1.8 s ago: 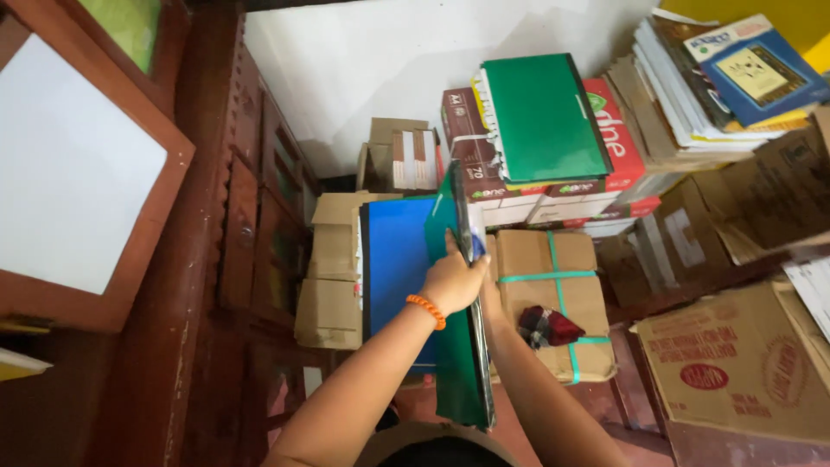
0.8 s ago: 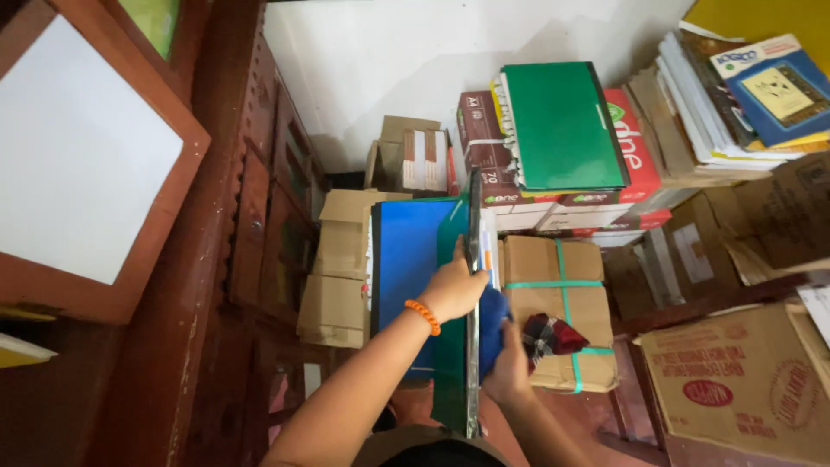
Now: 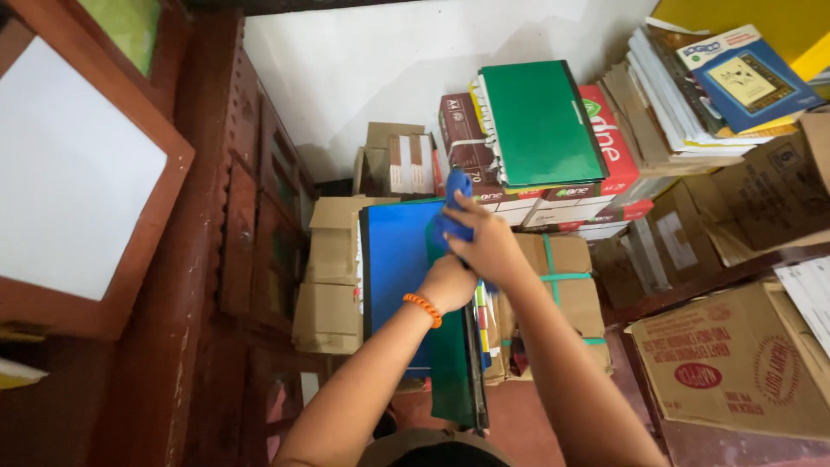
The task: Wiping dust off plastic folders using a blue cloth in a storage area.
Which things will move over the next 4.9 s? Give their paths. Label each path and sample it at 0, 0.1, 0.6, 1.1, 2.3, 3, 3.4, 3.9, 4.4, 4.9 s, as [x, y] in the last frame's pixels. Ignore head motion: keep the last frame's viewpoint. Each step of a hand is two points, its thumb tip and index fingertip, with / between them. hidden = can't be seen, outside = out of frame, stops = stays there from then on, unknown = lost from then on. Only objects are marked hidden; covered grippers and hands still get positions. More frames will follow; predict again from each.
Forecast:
blue cloth: [455, 210] [457, 224] [486, 257] [480, 335] [469, 308] [425, 305] [462, 292] [469, 256] [480, 235] [456, 287]
green plastic folder: [455, 318] [453, 315] [465, 300] [451, 287] [449, 272] [444, 263] [449, 269] [455, 283] [460, 293] [452, 277]
left hand: [473, 267]/[467, 263] [476, 270]/[470, 273] [490, 256]/[451, 240] [461, 257]/[456, 244] [430, 282]/[441, 278] [416, 251]/[418, 248] [435, 308]/[432, 267] [433, 327]/[434, 282] [430, 328]/[441, 291] [429, 283]/[427, 284]
right hand: [448, 242]/[440, 212] [449, 243]/[443, 212] [487, 262]/[472, 262] [493, 338]/[493, 327] [465, 310]/[462, 277] [441, 283]/[421, 272] [456, 289]/[459, 265] [472, 249]/[485, 253] [467, 223]/[470, 214] [437, 312]/[454, 278]

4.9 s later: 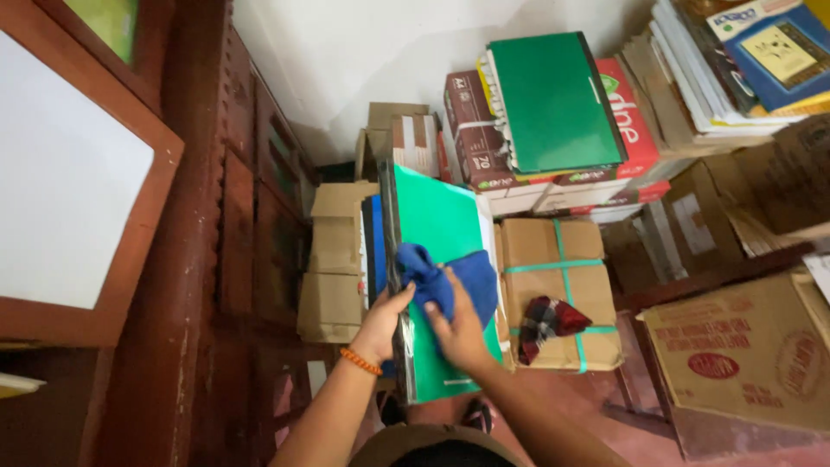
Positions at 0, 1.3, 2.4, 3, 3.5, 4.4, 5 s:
blue cloth: [447, 282] [481, 291] [503, 336] [589, 389] [680, 440] [672, 375] [623, 300]
green plastic folder: [440, 279] [421, 266] [435, 271] [402, 273] stops
left hand: [419, 279]/[417, 279] [387, 306]/[359, 288] [469, 345]/[457, 296] [543, 371]/[562, 321] [626, 410]/[648, 360] [630, 353]/[648, 304] [577, 272]/[587, 225]
right hand: [428, 308]/[445, 272] [467, 312]/[490, 285] [501, 374]/[520, 341] [584, 388]/[596, 371] [691, 434]/[677, 419] [675, 366]/[662, 369] [628, 285]/[619, 294]

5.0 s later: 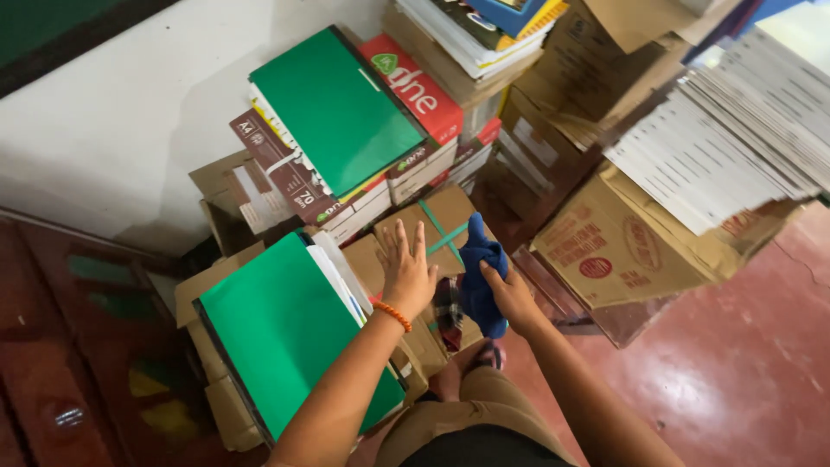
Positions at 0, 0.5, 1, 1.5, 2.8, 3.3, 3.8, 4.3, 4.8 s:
blue cloth: [482, 276] [464, 212] [440, 182] [438, 175] [462, 224] [458, 314] [388, 433] [348, 460] outside
green plastic folder: [337, 110] [337, 110] [336, 102] [348, 111] [374, 192] [365, 262] [296, 375] [283, 432] outside
left hand: [433, 270]/[419, 223] [395, 212]/[390, 186] [387, 177]/[374, 145] [382, 183]/[388, 164] [368, 255]/[376, 257] [359, 309]/[368, 307] [315, 398]/[310, 394] [293, 411]/[276, 390] [305, 409]/[224, 368]
right hand: [479, 263]/[480, 270] [466, 182]/[465, 190] [446, 145]/[445, 161] [452, 130]/[434, 146] [432, 254]/[439, 230] [433, 348]/[440, 324] outside/[363, 444] outside/[326, 453] outside/[313, 456]

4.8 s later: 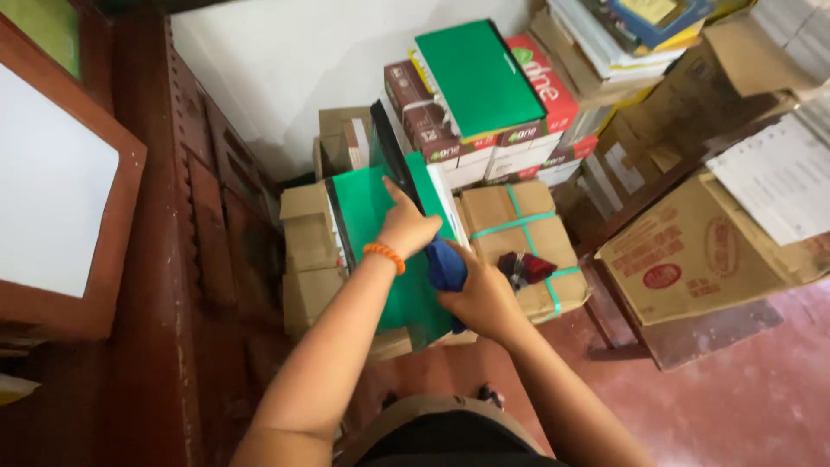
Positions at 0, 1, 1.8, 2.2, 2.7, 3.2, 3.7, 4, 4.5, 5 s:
blue cloth: [445, 266] [429, 232] [414, 132] [437, 225] [438, 281] [446, 286] [452, 243] [441, 228] [405, 153] [459, 261]
green plastic folder: [412, 227] [402, 235] [400, 239] [410, 235] [406, 232] [408, 230] [420, 248] [421, 242] [417, 237] [429, 244]
left hand: [436, 225]/[385, 182] [411, 208]/[385, 205] [415, 210]/[395, 199] [415, 210]/[399, 200] [414, 217]/[399, 213] [422, 222]/[408, 215] [425, 220]/[406, 216] [429, 220]/[408, 212] [424, 217]/[405, 208] [436, 217]/[411, 213]
right hand: [439, 297]/[444, 244] [441, 239]/[428, 243] [414, 132]/[415, 140] [426, 228]/[414, 241] [455, 305]/[442, 308] [455, 310]/[451, 331] [456, 246]/[444, 246] [433, 242]/[430, 256] [415, 159]/[403, 177] [454, 247]/[437, 268]

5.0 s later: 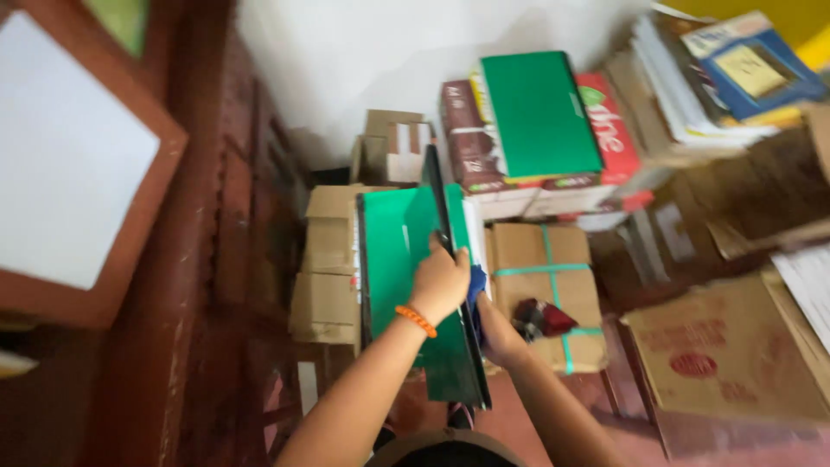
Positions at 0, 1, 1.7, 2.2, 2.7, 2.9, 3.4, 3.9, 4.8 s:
blue cloth: [476, 296] [546, 284] [483, 307] [444, 272] [450, 323] [450, 284] [428, 235] [455, 324] [446, 211]
green plastic folder: [450, 279] [471, 272] [416, 281] [432, 288] [430, 279] [436, 284] [440, 283] [436, 266] [437, 282]
left hand: [462, 253]/[436, 241] [402, 284]/[432, 303] [381, 295]/[354, 283] [385, 310]/[369, 291] [383, 307]/[372, 288] [390, 307]/[374, 292] [389, 303]/[379, 290] [386, 282]/[382, 275] [410, 304]/[383, 287]
right hand: [474, 281]/[451, 298] [511, 309]/[520, 277] [436, 352]/[457, 298] [417, 299]/[412, 265] [442, 371]/[423, 340] [433, 316]/[417, 289] [401, 262]/[396, 233] [432, 371]/[421, 344] [412, 227]/[422, 199]

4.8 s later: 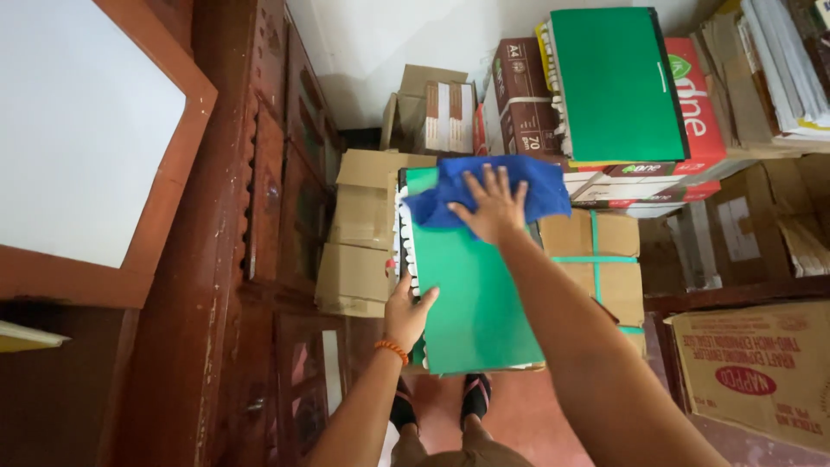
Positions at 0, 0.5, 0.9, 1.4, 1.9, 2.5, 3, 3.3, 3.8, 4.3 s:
blue cloth: [490, 191] [504, 291] [528, 331] [595, 359] outside outside outside outside [761, 353] [709, 254]
green plastic folder: [475, 269] [474, 259] [471, 260] [438, 254] stops
left hand: [446, 291]/[415, 269] [442, 285]/[417, 264] [441, 296]/[418, 271] [584, 378]/[576, 341] outside/[711, 450] outside outside [803, 425]/[807, 420] [715, 309]/[721, 304] [651, 225]/[656, 217]
right hand: [451, 207]/[464, 175] [496, 315]/[503, 281] [511, 350]/[520, 332] [622, 372]/[599, 368] outside outside outside outside [803, 351]/[764, 355] [739, 237]/[708, 256]

